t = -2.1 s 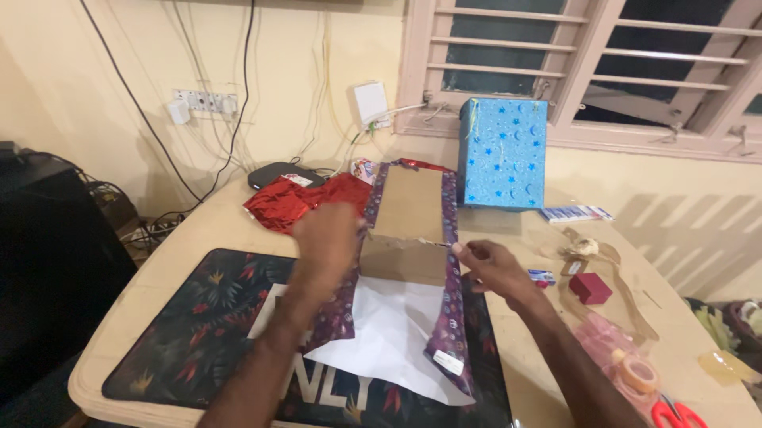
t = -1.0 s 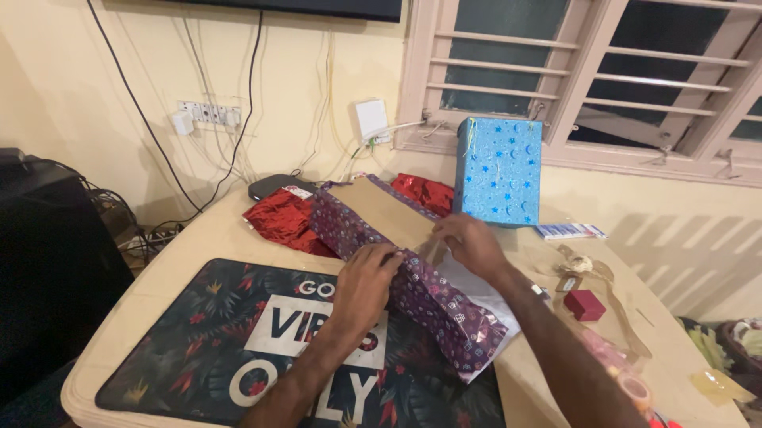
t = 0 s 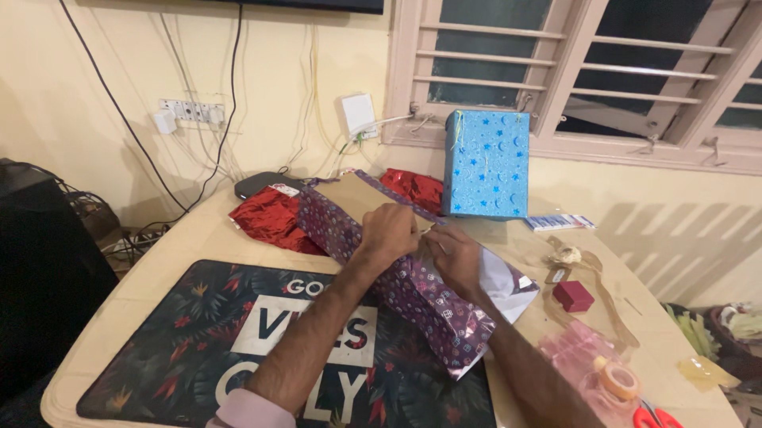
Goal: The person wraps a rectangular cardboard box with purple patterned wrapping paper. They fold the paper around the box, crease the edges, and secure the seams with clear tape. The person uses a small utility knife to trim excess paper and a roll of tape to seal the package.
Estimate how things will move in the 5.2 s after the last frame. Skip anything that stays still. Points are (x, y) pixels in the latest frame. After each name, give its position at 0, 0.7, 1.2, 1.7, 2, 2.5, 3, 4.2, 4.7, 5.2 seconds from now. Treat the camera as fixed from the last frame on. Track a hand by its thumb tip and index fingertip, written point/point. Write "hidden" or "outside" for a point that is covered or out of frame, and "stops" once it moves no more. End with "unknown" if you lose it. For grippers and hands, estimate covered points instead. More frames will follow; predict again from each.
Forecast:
cardboard box in purple patterned wrapping paper: (371, 231) (372, 230) (370, 230) (368, 226) (370, 225) (369, 227) (362, 227) (360, 222) stops
left hand: (412, 235)/(411, 235) (419, 228)/(411, 228) (383, 265)/(399, 257) (391, 251)/(406, 243) (401, 257)/(404, 253) (390, 260)/(406, 249) (366, 249)/(376, 243) (391, 241)/(385, 235) (390, 237)/(391, 231) (396, 236)/(397, 229)
right hand: (431, 242)/(428, 235) (429, 234)/(428, 226) (403, 302)/(414, 268) (429, 283)/(425, 263) (448, 271)/(441, 256) (474, 321)/(476, 261) (434, 345)/(437, 313) (430, 240)/(419, 223) (426, 228)/(422, 218) (422, 226)/(424, 221)

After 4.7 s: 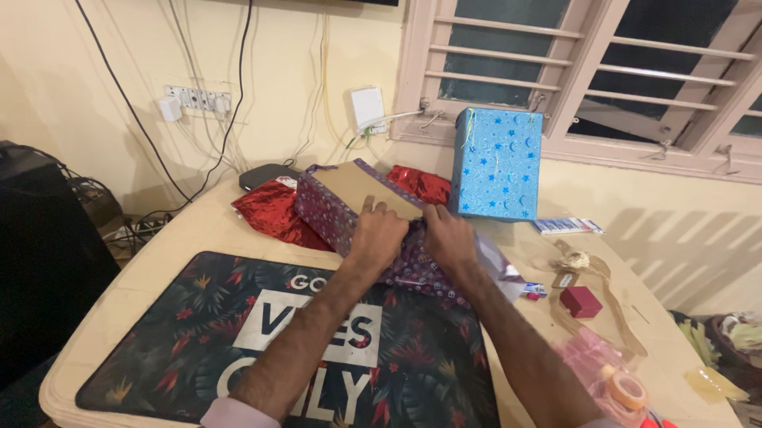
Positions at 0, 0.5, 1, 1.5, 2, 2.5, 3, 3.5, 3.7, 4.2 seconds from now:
left hand: (396, 233)/(398, 228) (402, 232)/(404, 226) (402, 231)/(406, 224) (404, 224)/(403, 221) (411, 226)/(404, 222) (407, 222)/(404, 220) stops
right hand: (433, 226)/(430, 215) (429, 223)/(432, 219) (431, 264)/(430, 256) (396, 284)/(394, 268) (389, 287)/(389, 272) (402, 280)/(417, 254) (397, 270)/(420, 247) (379, 299)/(385, 272) (398, 301)/(413, 264) (431, 289)/(451, 256)

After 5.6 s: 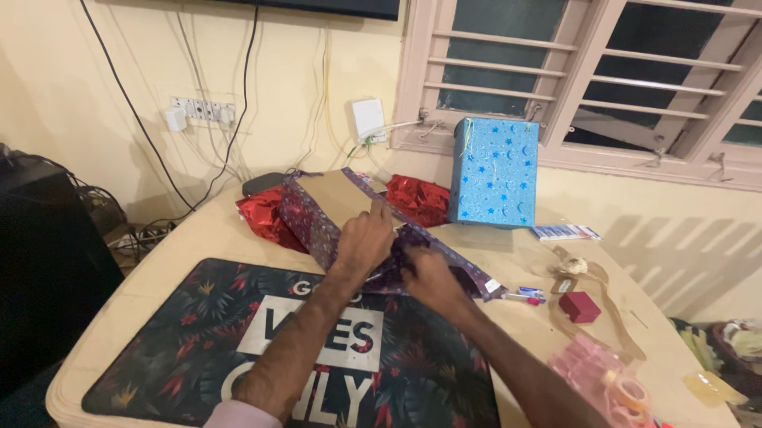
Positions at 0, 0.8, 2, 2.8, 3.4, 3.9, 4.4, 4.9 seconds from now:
left hand: (392, 234)/(384, 218) (386, 233)/(383, 231) stops
right hand: (404, 271)/(407, 243) (405, 257)/(422, 233) (411, 250)/(415, 224) (415, 259)/(419, 240) (425, 277)/(415, 255) (418, 279)/(410, 262) (419, 280)/(410, 260) (422, 285)/(409, 261)

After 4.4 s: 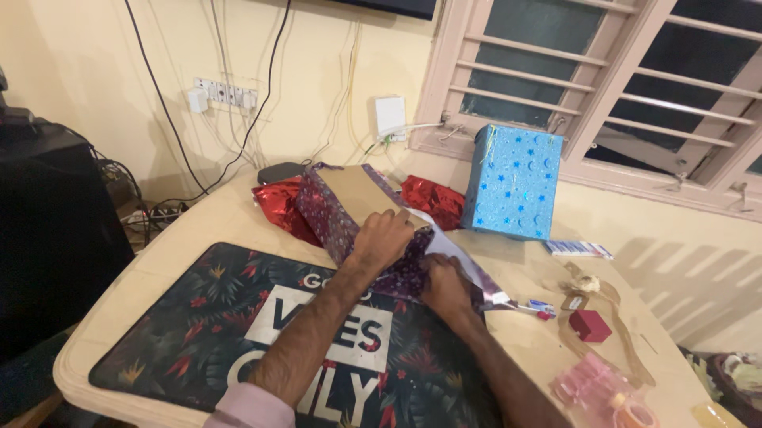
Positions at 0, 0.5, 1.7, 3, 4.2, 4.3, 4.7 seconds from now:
left hand: (402, 237)/(402, 235) (400, 239)/(401, 235) (409, 246)/(408, 226) (406, 236)/(409, 226) (415, 240)/(429, 222) stops
right hand: (430, 287)/(423, 266) (432, 293)/(422, 267) (406, 282)/(410, 262) (414, 282)/(411, 262) (460, 305)/(476, 293) (464, 266)/(481, 269) (451, 267)/(460, 263)

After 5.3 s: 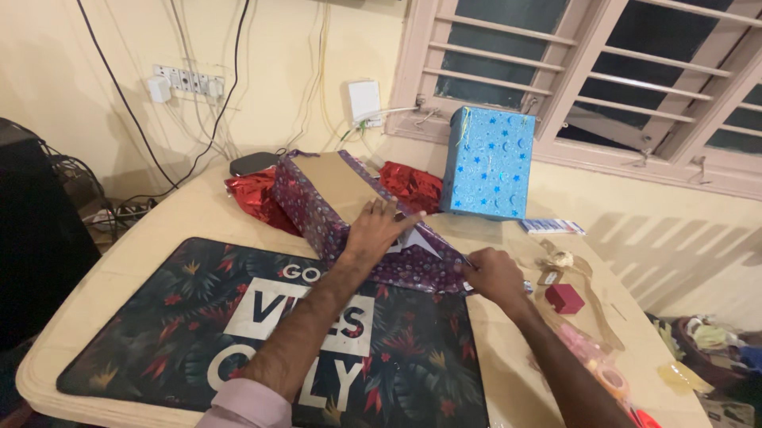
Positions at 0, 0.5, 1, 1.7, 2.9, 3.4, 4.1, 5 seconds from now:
left hand: (393, 227)/(415, 211) (389, 229)/(409, 213) (392, 229)/(398, 213) (389, 232)/(400, 218) (368, 232)/(378, 218) (350, 278)/(338, 269) (350, 277)/(341, 265) (346, 281)/(335, 268)
right hand: (459, 271)/(465, 270) (459, 272)/(460, 268) (406, 291)/(403, 278) (373, 307)/(369, 296) (376, 291)/(357, 255) (370, 298)/(359, 253) (392, 301)/(362, 269) (377, 301)/(356, 260)

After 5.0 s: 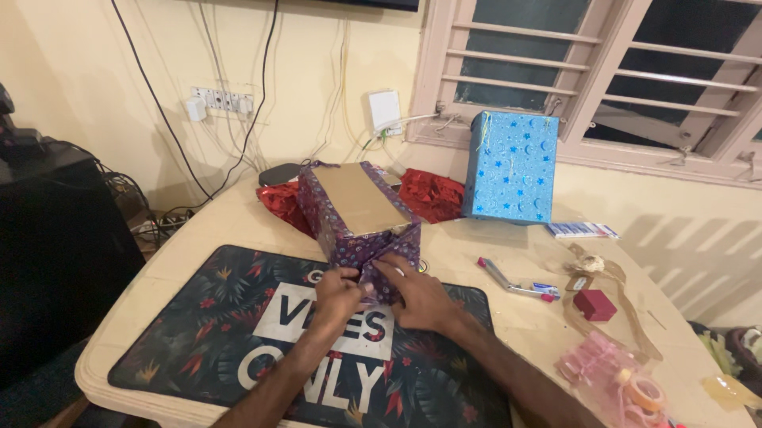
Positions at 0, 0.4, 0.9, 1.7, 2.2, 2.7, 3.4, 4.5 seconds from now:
left hand: (370, 283)/(359, 272) (365, 281)/(362, 275) (362, 298)/(366, 290) (368, 288)/(368, 284) (377, 276)/(360, 283) (368, 290)/(373, 283) (369, 289)/(376, 248) (360, 292)/(367, 282)
right hand: (399, 303)/(378, 263) (396, 302)/(380, 265) (402, 299)/(387, 272) (403, 309)/(393, 282) (397, 298)/(400, 292) (400, 308)/(402, 253) (396, 316)/(403, 289) (398, 315)/(407, 296)

